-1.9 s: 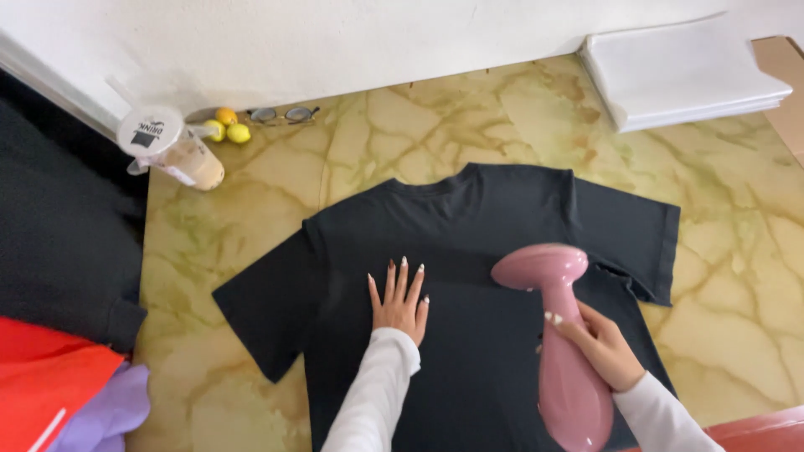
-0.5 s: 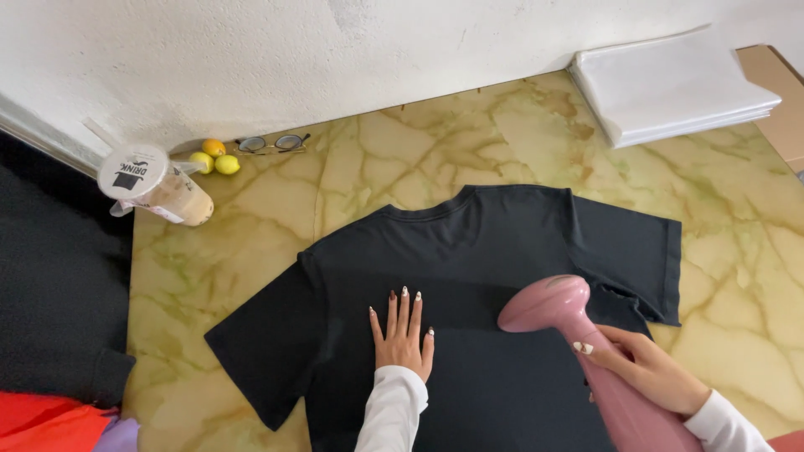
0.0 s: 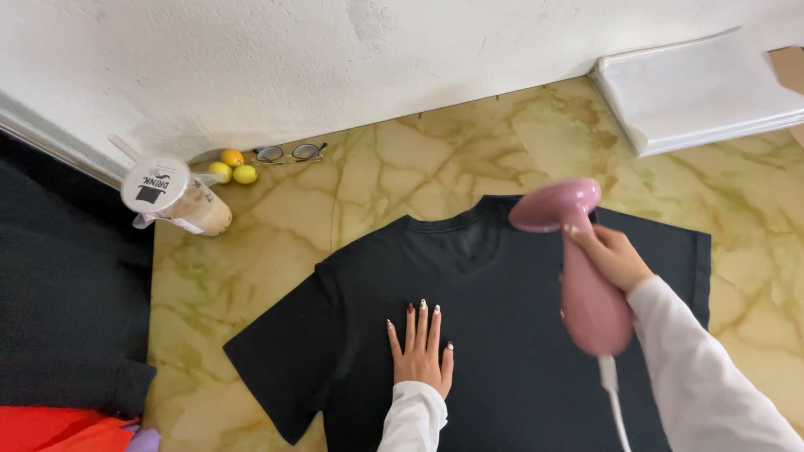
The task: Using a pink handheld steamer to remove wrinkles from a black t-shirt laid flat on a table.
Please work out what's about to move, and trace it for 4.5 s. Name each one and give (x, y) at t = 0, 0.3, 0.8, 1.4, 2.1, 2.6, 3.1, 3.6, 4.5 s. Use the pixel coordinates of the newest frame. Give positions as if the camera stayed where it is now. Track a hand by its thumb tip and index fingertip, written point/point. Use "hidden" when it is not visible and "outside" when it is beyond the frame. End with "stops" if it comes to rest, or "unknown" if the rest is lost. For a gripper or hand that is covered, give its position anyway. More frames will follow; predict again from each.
pink handheld steamer: (584, 266) (591, 255) (651, 404) (591, 263) (657, 400) (609, 354) (573, 251) (641, 393) (592, 270)
right hand: (571, 230)/(573, 252) (575, 221)/(575, 240) (616, 375)/(613, 371) (575, 233)/(578, 246) (623, 366)/(615, 360) (579, 318)/(579, 325) (558, 217)/(559, 229) (612, 373)/(600, 357) (579, 234)/(582, 255)

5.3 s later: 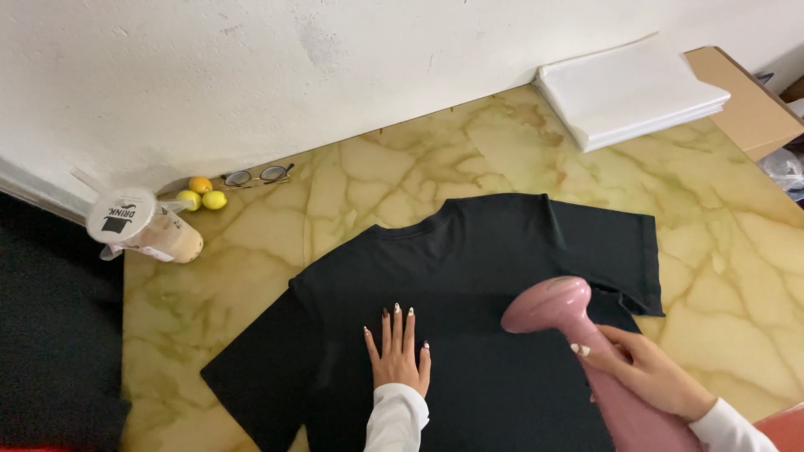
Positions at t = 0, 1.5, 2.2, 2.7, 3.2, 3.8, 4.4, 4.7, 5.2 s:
pink handheld steamer: (608, 374) (615, 368) outside (668, 390) outside outside outside outside outside
left hand: (427, 346)/(411, 313) (426, 347)/(412, 314) (445, 367)/(435, 334) (480, 403)/(477, 370) stops
right hand: (579, 350)/(572, 351) (581, 330)/(568, 325) (677, 429)/(661, 420) (639, 350)/(626, 351) (721, 411)/(715, 428) outside (691, 423)/(692, 439) outside (726, 421)/(717, 431)

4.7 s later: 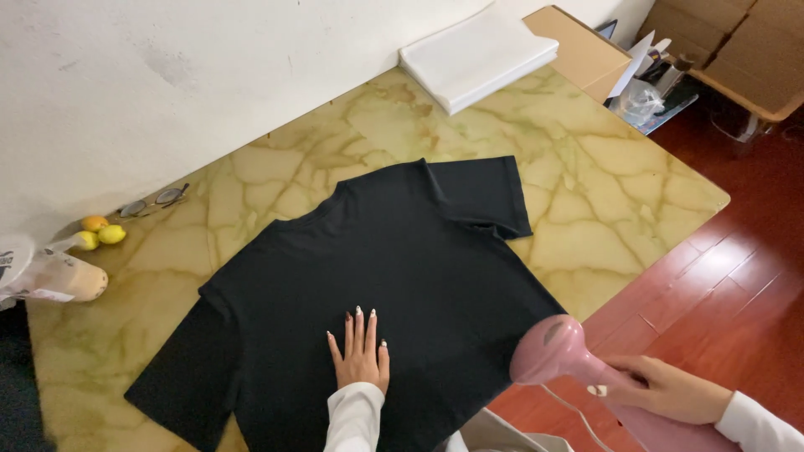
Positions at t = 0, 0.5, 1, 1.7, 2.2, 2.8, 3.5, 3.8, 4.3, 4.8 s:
pink handheld steamer: (621, 395) (573, 314) (580, 314) (611, 381) (520, 317) (601, 444) (494, 354) (546, 451) (472, 385) (398, 342)
left hand: (383, 345)/(372, 314) (384, 342)/(372, 311) (383, 342)/(372, 311) (380, 343)/(368, 311) (377, 342)/(365, 310) (377, 344)/(363, 313) (376, 343)/(363, 311) (377, 345)/(364, 313) (349, 357)/(345, 327) (308, 366)/(300, 336)
right hand: (593, 387)/(589, 389) (542, 288)/(545, 300) (549, 285)/(550, 293) (579, 338)/(577, 356) (495, 279)/(502, 299) (573, 413)/(582, 441) (465, 311)/(469, 322) (522, 427)/(521, 436) (438, 352)/(452, 362) (363, 321)/(379, 320)

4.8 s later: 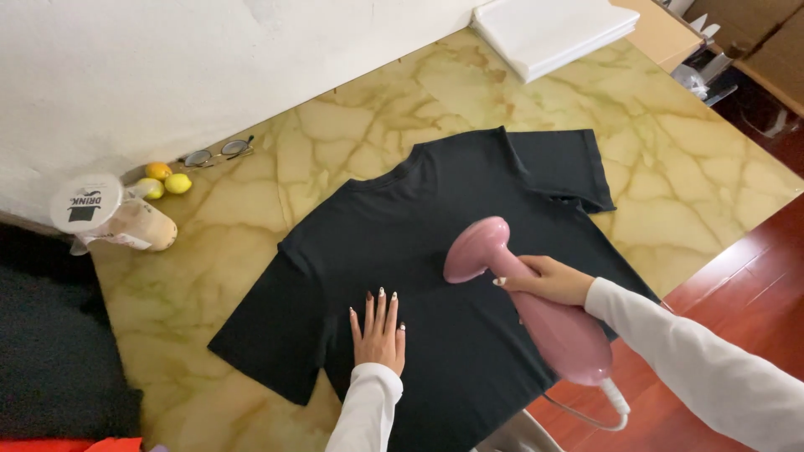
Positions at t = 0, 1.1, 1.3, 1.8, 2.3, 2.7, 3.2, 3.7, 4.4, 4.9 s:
pink handheld steamer: (533, 304) (583, 357) (559, 345) outside (516, 361) (481, 348) outside (478, 400) outside (423, 434)
left hand: (402, 327)/(395, 297) (400, 329)/(394, 297) (399, 328)/(394, 297) (401, 330)/(395, 299) (392, 356)/(382, 324) (386, 363)/(377, 331) (385, 365)/(377, 333) (377, 368)/(370, 338) (368, 379)/(360, 347) (332, 409)/(331, 376)
right hand: (499, 281)/(501, 282) (556, 322)/(555, 327) (525, 309)/(530, 320) outside (484, 326)/(485, 330) (445, 321)/(451, 321) outside (444, 378)/(452, 352) outside (390, 407)/(407, 410)

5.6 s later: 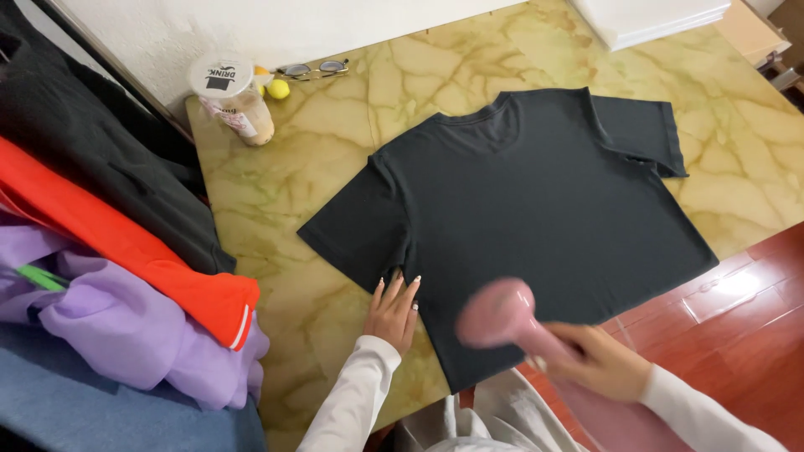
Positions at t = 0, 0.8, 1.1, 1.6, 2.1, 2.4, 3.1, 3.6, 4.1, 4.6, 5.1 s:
pink handheld steamer: (568, 374) (607, 417) (590, 382) (535, 310) (484, 216) (448, 165) (551, 253) (480, 184) (471, 161) (558, 249) (518, 162)
left hand: (412, 305)/(417, 280) (463, 299)/(470, 271) (449, 274)/(457, 247) (391, 213)/(391, 187) (384, 216)/(374, 187) (383, 215)/(370, 185) stops
right hand: (541, 361)/(531, 354) (583, 420)/(577, 412) (564, 361)/(562, 359) (507, 280)/(499, 282) (459, 188)/(463, 186) (422, 140)/(429, 143) (524, 232)/(524, 250) (456, 153)/(463, 168) (449, 127)/(456, 147) (540, 225)/(539, 244) (499, 129)/(499, 148)

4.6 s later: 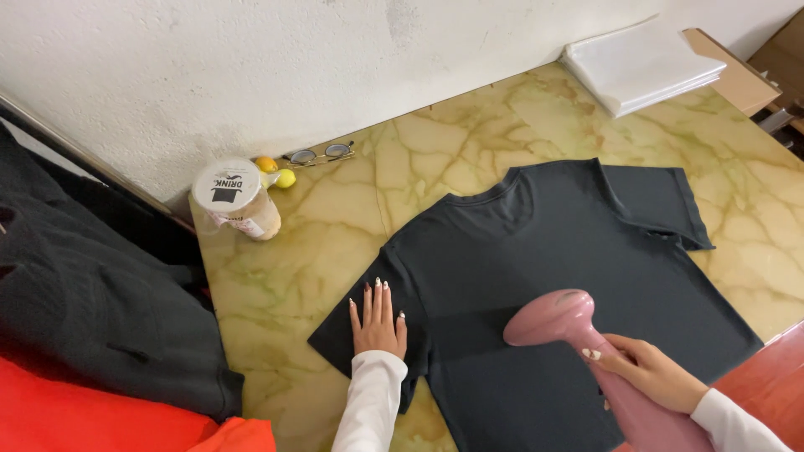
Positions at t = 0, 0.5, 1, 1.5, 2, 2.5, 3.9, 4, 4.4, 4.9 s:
pink handheld steamer: (611, 377) (551, 270) (527, 231) (602, 321) (567, 245) (563, 226) (588, 215) (607, 236) (654, 293) (622, 200)
right hand: (587, 349)/(586, 366) (528, 236)/(527, 250) (507, 202)/(513, 223) (580, 285)/(571, 296) (546, 211)/(546, 230) (543, 194)/(549, 214) (575, 181)/(577, 202) (589, 199)/(588, 218) (632, 251)/(626, 270) (610, 165)/(607, 184)

